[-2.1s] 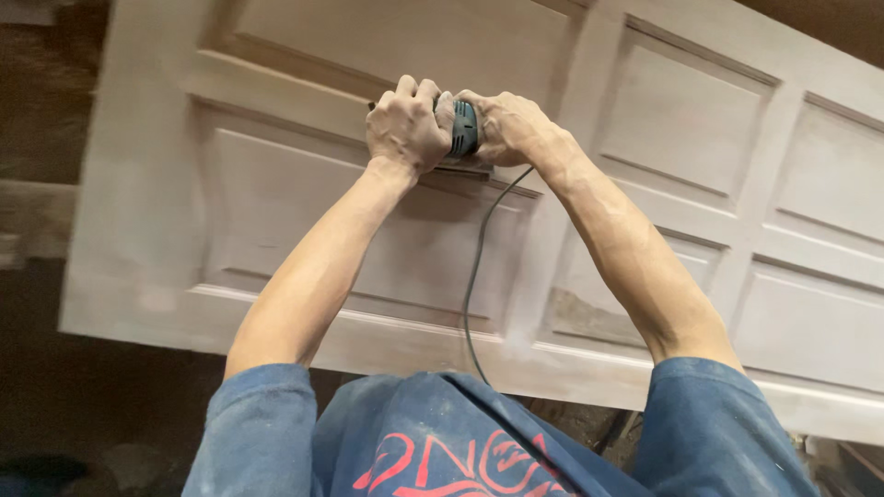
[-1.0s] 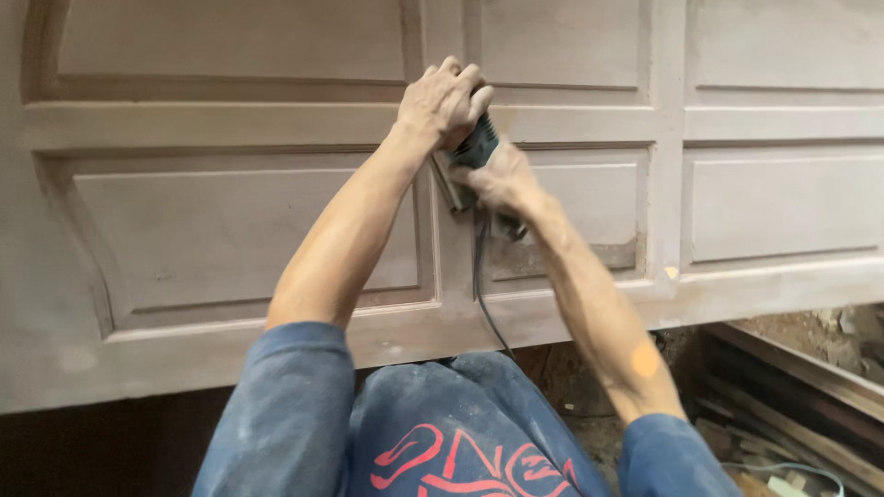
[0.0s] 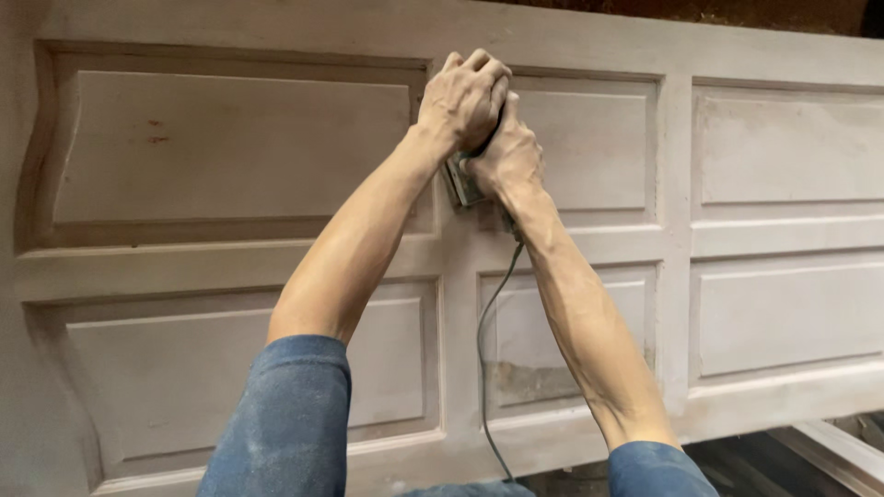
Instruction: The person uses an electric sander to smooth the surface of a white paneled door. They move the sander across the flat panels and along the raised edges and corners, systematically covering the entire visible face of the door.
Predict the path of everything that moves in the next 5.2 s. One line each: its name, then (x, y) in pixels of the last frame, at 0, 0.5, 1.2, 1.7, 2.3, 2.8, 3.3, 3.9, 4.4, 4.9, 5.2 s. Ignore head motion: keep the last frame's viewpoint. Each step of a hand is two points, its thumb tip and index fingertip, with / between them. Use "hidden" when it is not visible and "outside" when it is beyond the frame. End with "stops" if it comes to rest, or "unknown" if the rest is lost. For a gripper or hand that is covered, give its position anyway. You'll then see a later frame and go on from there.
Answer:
teal corded electric sander: (479, 145) (482, 67) (474, 137) (483, 282) (496, 284) (486, 174) (482, 128) (473, 130) (472, 246) (477, 322) (477, 345)
left hand: (504, 84)/(504, 78) outside (504, 59)/(502, 43) (510, 228)/(509, 207) (521, 241)/(523, 215) (506, 118)/(498, 116) (504, 72)/(491, 76) (497, 72)/(495, 58) (477, 255)/(462, 211) (491, 292)/(478, 262) (494, 305)/(478, 281)
right hand: (467, 159)/(510, 98) (468, 67)/(518, 21) (453, 130)/(510, 86) (471, 280)/(516, 234) (479, 290)/(533, 242) (481, 180)/(522, 127) (475, 123)/(522, 80) (470, 133)/(502, 78) (480, 260)/(474, 227) (485, 315)/(475, 272) (474, 326)/(476, 304)

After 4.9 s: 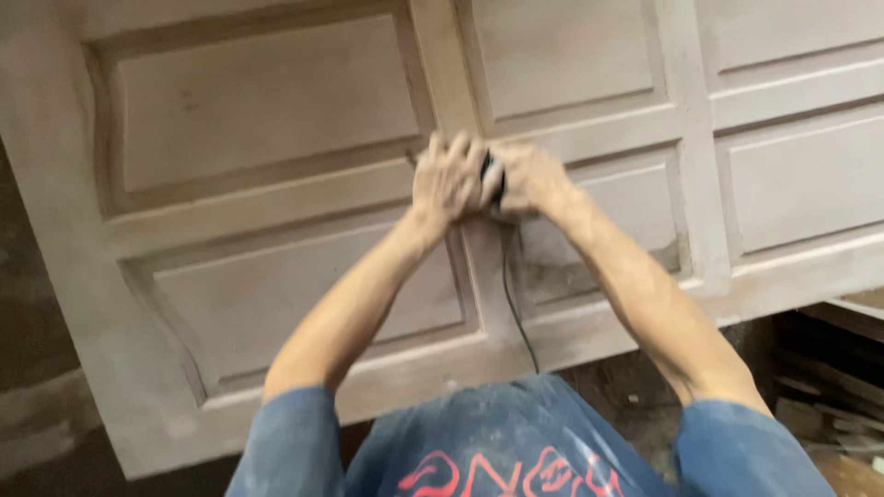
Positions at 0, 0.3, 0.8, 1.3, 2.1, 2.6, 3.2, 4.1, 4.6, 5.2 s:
teal corded electric sander: (490, 181) (493, 204) (480, 225) (487, 241) (488, 214) (484, 299) (499, 304) (483, 346) (494, 163) (572, 148)
left hand: (501, 146)/(485, 117) (504, 154)/(487, 133) (494, 198)/(484, 186) (501, 210)/(504, 191) (479, 203)/(475, 181) (460, 300)/(453, 279) (516, 290)/(516, 264) (500, 339)/(498, 314) (498, 136)/(486, 120) (566, 125)/(536, 124)
right hand: (498, 173)/(483, 128) (489, 191)/(489, 166) (463, 240)/(490, 200) (466, 250)/(493, 219) (475, 234)/(505, 201) (475, 325)/(502, 278) (491, 310)/(517, 269) (489, 343)/(502, 308) (498, 179)/(494, 122) (586, 153)/(556, 113)

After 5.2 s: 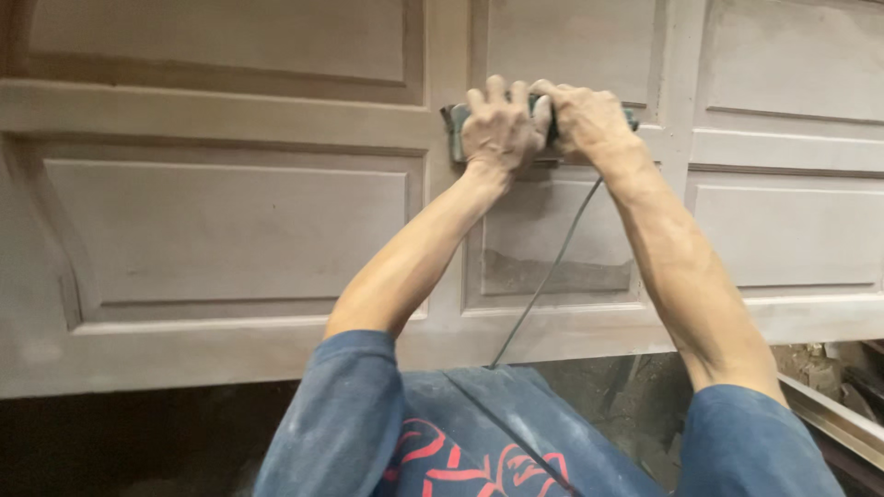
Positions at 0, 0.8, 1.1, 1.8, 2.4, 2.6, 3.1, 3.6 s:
teal corded electric sander: (546, 127) (413, 123) (532, 138) (731, 150) (559, 133) (475, 130) (479, 150) (686, 136)
left hand: (545, 99)/(515, 93) (394, 97)/(372, 96) (526, 118)/(500, 111) (743, 128)/(715, 115) (565, 108)/(545, 99) (473, 101)/(458, 94) (464, 130)/(446, 127) (683, 119)/(659, 112)
right hand: (559, 136)/(537, 86) (427, 129)/(399, 87) (545, 145)/(525, 110) (737, 150)/(736, 122) (570, 143)/(565, 101) (489, 139)/(477, 94) (480, 154)/(472, 124) (692, 144)/(684, 112)

